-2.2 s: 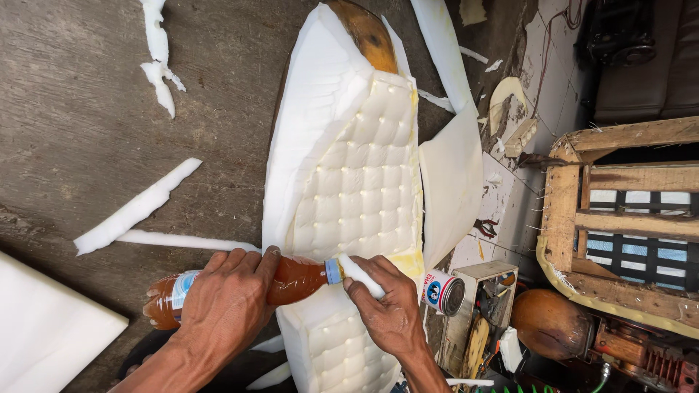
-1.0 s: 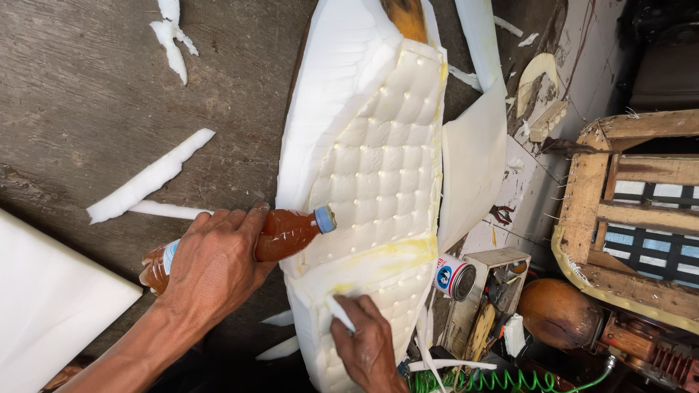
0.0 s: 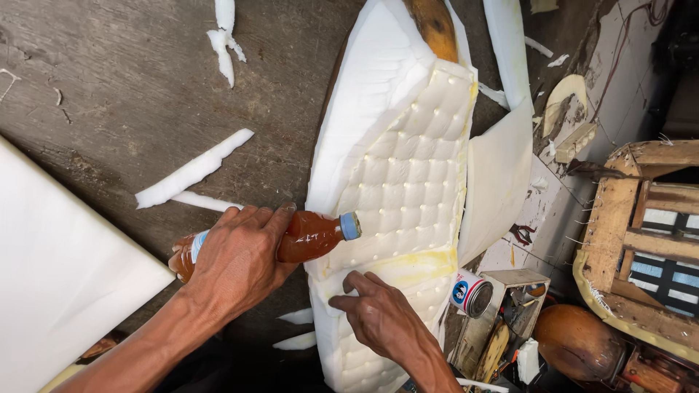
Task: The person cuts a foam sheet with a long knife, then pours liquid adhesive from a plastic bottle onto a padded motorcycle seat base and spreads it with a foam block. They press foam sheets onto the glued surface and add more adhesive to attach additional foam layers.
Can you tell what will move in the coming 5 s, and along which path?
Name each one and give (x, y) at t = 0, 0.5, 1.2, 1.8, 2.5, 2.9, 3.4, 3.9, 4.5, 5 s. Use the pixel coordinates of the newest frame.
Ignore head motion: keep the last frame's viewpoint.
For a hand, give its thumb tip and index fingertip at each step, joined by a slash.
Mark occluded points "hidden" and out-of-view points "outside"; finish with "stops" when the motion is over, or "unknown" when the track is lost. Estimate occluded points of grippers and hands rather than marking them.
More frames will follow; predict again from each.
plastic bottle of amber adhesive: (265, 242) (267, 255) (260, 244) (254, 246) (238, 255) (229, 255) (223, 250) (222, 257) (229, 263) (249, 271)
small foam spreader block: (349, 293) (387, 250) (302, 309) (334, 285) (362, 237) (407, 127) (358, 160) (329, 257) (336, 270) (392, 271)
left hand: (295, 259)/(289, 204) (293, 271)/(296, 222) (290, 261)/(286, 207) (282, 264)/(280, 209) (269, 262)/(262, 215) (265, 265)/(256, 223) (258, 265)/(250, 216) (256, 270)/(246, 218) (261, 276)/(256, 227) (280, 288)/(278, 239)
right hand: (352, 315)/(332, 306) (380, 259)/(383, 234) (315, 315)/(307, 300) (338, 302)/(323, 287) (353, 251)/(351, 227) (402, 134)/(405, 110) (357, 191)/(347, 171) (338, 258)/(317, 251) (345, 287)/(323, 283) (372, 284)/(366, 258)

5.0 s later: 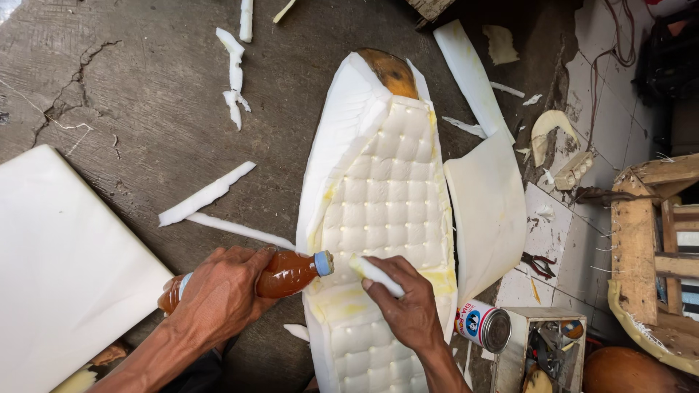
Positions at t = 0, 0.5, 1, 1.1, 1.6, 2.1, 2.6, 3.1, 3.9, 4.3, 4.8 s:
plastic bottle of amber adhesive: (247, 281) (219, 280) (218, 282) (221, 284) (218, 281) (236, 274) (236, 272) (228, 275) (224, 275) (224, 282) (233, 286)
small foam spreader block: (377, 276) (313, 317) (448, 196) (431, 194) (394, 121) (334, 186) (344, 223) (333, 256) (321, 210) (324, 283) (342, 264)
left hand: (275, 297)/(274, 253) (253, 287)/(249, 247) (237, 299)/(233, 246) (238, 299)/(236, 247) (236, 299)/(242, 241) (254, 292)/(258, 242) (258, 289)/(260, 241) (255, 287)/(255, 243) (252, 289)/(247, 244) (249, 298)/(247, 244) (255, 306)/(260, 251)
right hand: (358, 289)/(353, 266) (327, 299)/(315, 279) (441, 192)/(449, 190) (418, 197)/(426, 192) (386, 137)/(386, 117) (353, 182)/(343, 164) (341, 235)/(330, 216) (324, 274)/(317, 252) (332, 219)/(318, 203) (332, 298)/(313, 292) (336, 272)/(334, 249)

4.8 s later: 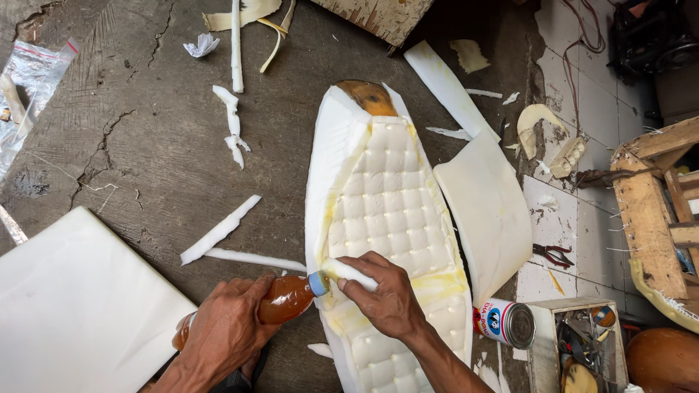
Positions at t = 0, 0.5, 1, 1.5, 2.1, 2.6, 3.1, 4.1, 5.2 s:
plastic bottle of amber adhesive: (252, 310) (249, 300) (247, 300) (255, 297) (244, 294) (254, 302) (252, 295) (264, 293) (242, 302)
small foam spreader block: (349, 274) (410, 176) (424, 139) (342, 168) (332, 256) (429, 166) (374, 171) (349, 242) (333, 232)
left hand: (275, 327)/(273, 274) (266, 307)/(261, 268) (263, 305)/(255, 257) (261, 290)/(262, 256) (271, 296)/(261, 255) (265, 293)/(269, 253) (266, 284)/(268, 253) (278, 302)/(278, 251) (260, 309)/(253, 258)
right hand: (345, 282)/(340, 262) (400, 181)/(407, 172) (403, 146)/(410, 138) (347, 174)/(341, 158) (325, 271)/(316, 254) (413, 163)/(418, 158) (367, 168)/(374, 152) (342, 253)/(341, 234) (337, 231)/(337, 214)

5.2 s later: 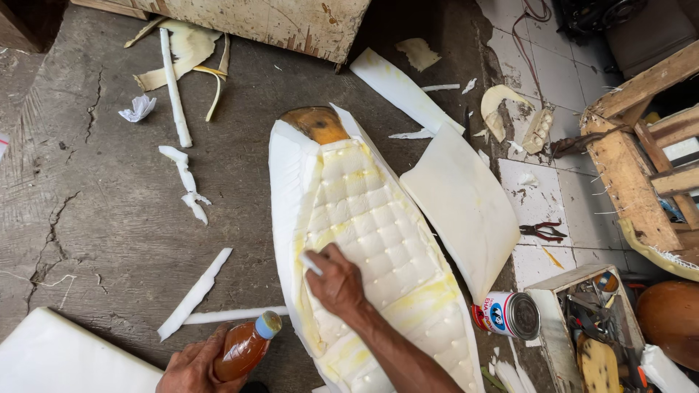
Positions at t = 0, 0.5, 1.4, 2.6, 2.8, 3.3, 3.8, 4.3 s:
plastic bottle of amber adhesive: (230, 360) (239, 359) (253, 352) (246, 353) (247, 359) (233, 356) (243, 357) (249, 358)
small foam spreader block: (312, 264) (308, 279) (334, 313) (320, 316) (343, 308) (371, 302) (385, 289) (425, 274)
left hand: (252, 363)/(234, 311) (259, 363)/(243, 311) (276, 361)/(266, 308) (265, 365)/(249, 317) (269, 370)/(255, 319) (261, 357)/(241, 315) (264, 362)/(246, 321) (263, 370)/(250, 320)
right hand: (316, 262)/(313, 244) (327, 271)/(321, 255) (328, 323)/(321, 297) (327, 315)/(322, 297) (338, 322)/(335, 300) (372, 312)/(369, 288) (384, 300)/(385, 279) (416, 281)/(420, 263)

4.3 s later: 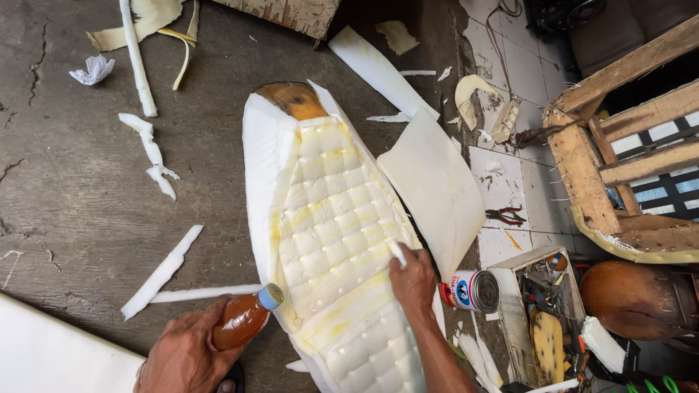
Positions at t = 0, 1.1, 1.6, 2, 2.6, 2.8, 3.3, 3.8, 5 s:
plastic bottle of amber adhesive: (221, 336) (217, 342) (221, 339) (208, 343) (220, 346) (207, 347) (207, 356) (218, 334) (105, 225)
small foam spreader block: (398, 253) (425, 246) (315, 327) (303, 274) (326, 334) (377, 225) (422, 262) (354, 341) hidden
square white foam sheet: (38, 358) (38, 358) (38, 358) (38, 358) (38, 358) (38, 358) (38, 358) (38, 358) outside
left hand: (236, 348)/(221, 299) (236, 348)/(227, 304) (246, 344)/(232, 297) (236, 344)/(218, 302) (244, 348)/(233, 301) (230, 351)/(215, 301) (233, 361)/(215, 309) (254, 343)/(234, 298) outside/(80, 386)
right hand: (389, 260)/(393, 243) (420, 249)/(424, 234) (312, 330)/(306, 309) (312, 285)/(294, 274) (319, 346)/(301, 324) (376, 235)/(368, 214) (427, 264)/(423, 252) (356, 353)/(349, 327) unknown

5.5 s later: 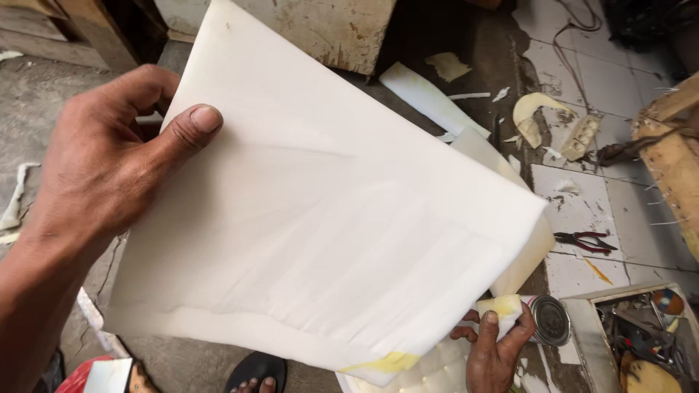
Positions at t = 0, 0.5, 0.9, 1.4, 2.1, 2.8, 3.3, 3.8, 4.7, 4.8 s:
small foam spreader block: (500, 312) (507, 311) (545, 301) (465, 244) (457, 237) (457, 247) (461, 248) (483, 257) (419, 242) (424, 240)
square white foam sheet: (300, 213) (359, 181) (416, 210) (388, 255) (384, 255) (379, 259) (377, 260) (378, 250) (345, 225) (347, 219)
foam-padded motorcycle seat base: (421, 373) (421, 373) (421, 373) (421, 373) (421, 373) (421, 373) (421, 373) (421, 373) (339, 250) (342, 251)
left hand: (221, 132)/(209, 131) (263, 204)/(265, 203) (306, 276)/(305, 264) (318, 306)/(336, 304) (311, 311)/(337, 303) (316, 319)/(331, 302) (338, 301)/(304, 288) (327, 264)/(299, 263) (286, 220)/(257, 217) (289, 216)/(261, 212)
right hand: (492, 315)/(511, 301) (506, 312)/(516, 295) (555, 281)/(533, 256) (457, 251)/(467, 229) (453, 244)/(454, 225) (452, 253)/(462, 233) (459, 253)/(470, 235) (479, 245)/(488, 237) (412, 243)/(430, 227) (415, 242)/(432, 225)

